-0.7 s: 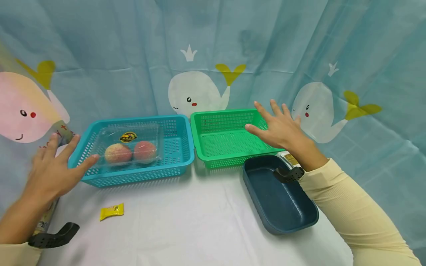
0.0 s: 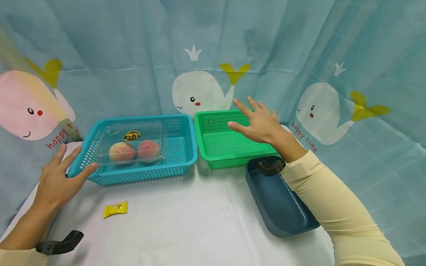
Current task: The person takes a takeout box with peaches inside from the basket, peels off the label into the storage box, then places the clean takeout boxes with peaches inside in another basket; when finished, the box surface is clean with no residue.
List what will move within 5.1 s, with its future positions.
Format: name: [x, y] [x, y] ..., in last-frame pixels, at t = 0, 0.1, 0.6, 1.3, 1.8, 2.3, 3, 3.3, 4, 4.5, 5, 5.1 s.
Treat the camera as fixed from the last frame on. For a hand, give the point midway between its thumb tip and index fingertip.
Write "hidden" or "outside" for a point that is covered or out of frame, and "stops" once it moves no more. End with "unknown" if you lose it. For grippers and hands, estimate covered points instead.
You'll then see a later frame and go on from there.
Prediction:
clear plastic takeout box with two peaches: [133, 144] [133, 144] [133, 144] [133, 144] [133, 144] [133, 144] [133, 144] [132, 144] [130, 144] [131, 140] [137, 134] [141, 133]
black and gold label sticker: [132, 135] [132, 135] [132, 135] [132, 135] [132, 135] [132, 135] [132, 135] [132, 135] [128, 136] [131, 130] [138, 122] [141, 122]
left hand: [78, 157] [79, 158] [81, 163] stops
right hand: [229, 111] [226, 110] [210, 109] [183, 113] [159, 122] [151, 130] [147, 139] [147, 140] [145, 134] [151, 129] [163, 122] [167, 122]

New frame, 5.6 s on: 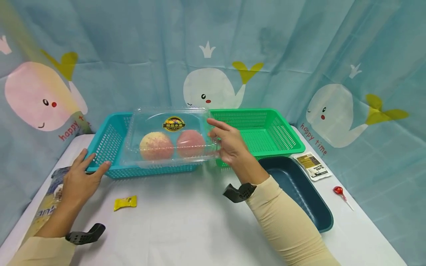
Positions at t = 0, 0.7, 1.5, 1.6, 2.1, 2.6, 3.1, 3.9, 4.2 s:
clear plastic takeout box with two peaches: [172, 137] [193, 174] [202, 195] [202, 196] [207, 199] stops
black and gold label sticker: [174, 124] [196, 162] [204, 185] stops
right hand: [203, 128] [228, 166] [234, 190] stops

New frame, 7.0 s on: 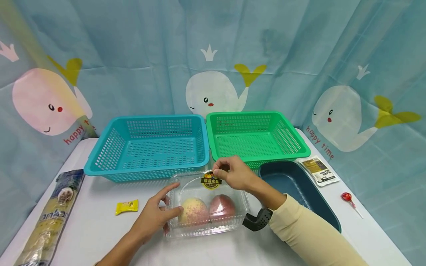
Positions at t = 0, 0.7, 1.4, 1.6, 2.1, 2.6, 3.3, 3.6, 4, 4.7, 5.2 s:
clear plastic takeout box with two peaches: [208, 203] [207, 203] [207, 203] [207, 203] [207, 203] [207, 203] [207, 203] [207, 203] [208, 204] [210, 212] [222, 187]
black and gold label sticker: [211, 180] [251, 175] [279, 186] [280, 188] [281, 198] stops
left hand: [176, 197] [176, 197] [176, 198] [176, 198] [176, 198] [176, 198] [176, 198] [176, 197] [173, 205] [170, 213] [175, 186]
right hand: [209, 177] [247, 168] [275, 179] [276, 183] [277, 192] [276, 189] [288, 156] [292, 145] [293, 147] [293, 149] unknown

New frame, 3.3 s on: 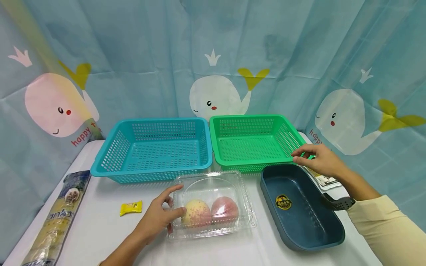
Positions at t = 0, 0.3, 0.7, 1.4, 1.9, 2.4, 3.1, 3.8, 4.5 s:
clear plastic takeout box with two peaches: [210, 205] [210, 205] [211, 206] [213, 214] [225, 189] [248, 141] [262, 136] [260, 144] [267, 145]
left hand: [180, 199] [180, 199] [177, 206] [174, 214] [179, 187] [210, 136] [236, 129] [240, 138] [243, 141]
right hand: [291, 159] [295, 149] [296, 150] [296, 152] unknown

